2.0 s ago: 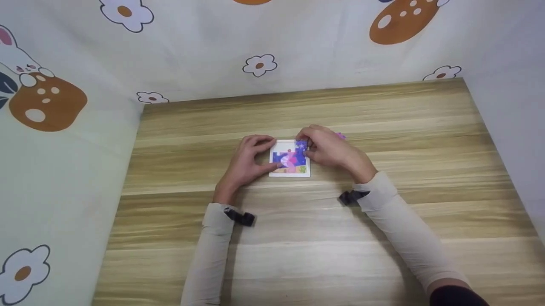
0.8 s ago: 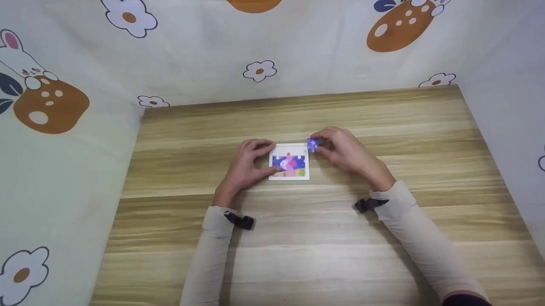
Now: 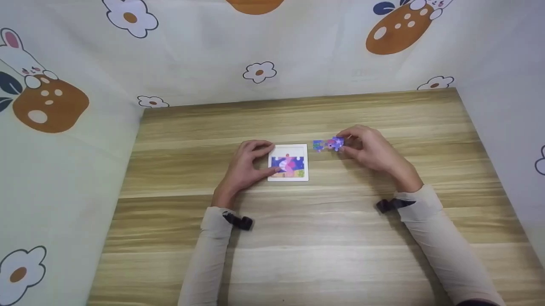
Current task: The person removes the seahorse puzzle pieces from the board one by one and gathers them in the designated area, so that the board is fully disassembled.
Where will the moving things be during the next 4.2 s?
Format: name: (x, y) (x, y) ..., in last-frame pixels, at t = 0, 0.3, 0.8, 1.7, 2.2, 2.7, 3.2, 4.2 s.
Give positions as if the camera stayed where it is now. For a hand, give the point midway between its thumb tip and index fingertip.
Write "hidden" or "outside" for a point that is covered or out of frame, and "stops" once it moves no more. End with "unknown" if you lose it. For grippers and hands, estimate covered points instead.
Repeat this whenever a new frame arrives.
blue corner puzzle piece with light spots: (336, 144) (342, 139) (346, 141) stops
right hand: (336, 147) (341, 143) (345, 143) (347, 144) (348, 145) (347, 145) (344, 142) (306, 149)

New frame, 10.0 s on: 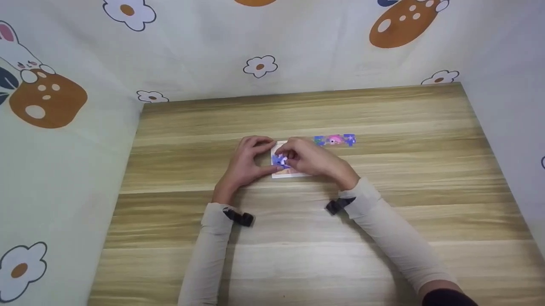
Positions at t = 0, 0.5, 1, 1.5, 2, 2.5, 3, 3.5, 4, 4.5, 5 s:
blue puzzle piece with white fin: (280, 160) (287, 161) (303, 159) (316, 151) (322, 153) (322, 154) (322, 153) (321, 153) (319, 153) hidden hidden
right hand: (278, 162) (288, 162) (302, 161) (314, 154) (322, 156) (322, 158) (322, 158) (320, 156) (313, 156) (299, 158) (287, 161)

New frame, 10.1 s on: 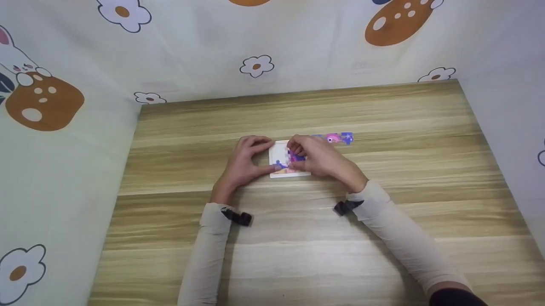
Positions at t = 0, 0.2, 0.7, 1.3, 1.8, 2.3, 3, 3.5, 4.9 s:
pink seahorse body puzzle piece: (292, 156) (292, 156) (292, 156) (291, 156) (292, 158) (292, 159) (291, 159) (290, 159) (315, 156)
right hand: (286, 161) (285, 160) (285, 161) (285, 160) (286, 163) (285, 164) (284, 164) (284, 164) (310, 162)

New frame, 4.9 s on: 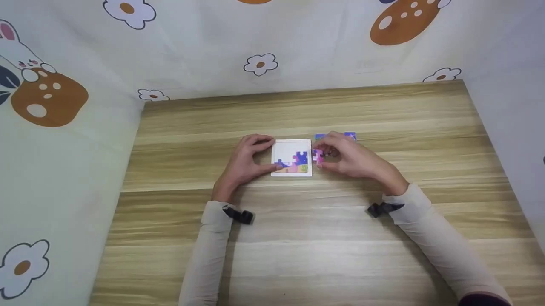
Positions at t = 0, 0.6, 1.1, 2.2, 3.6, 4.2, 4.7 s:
pink seahorse body puzzle piece: (318, 156) (336, 154) (337, 152) (336, 151) hidden hidden hidden
right hand: (312, 161) (331, 159) (333, 155) (335, 153) (299, 159) (297, 161) (296, 163)

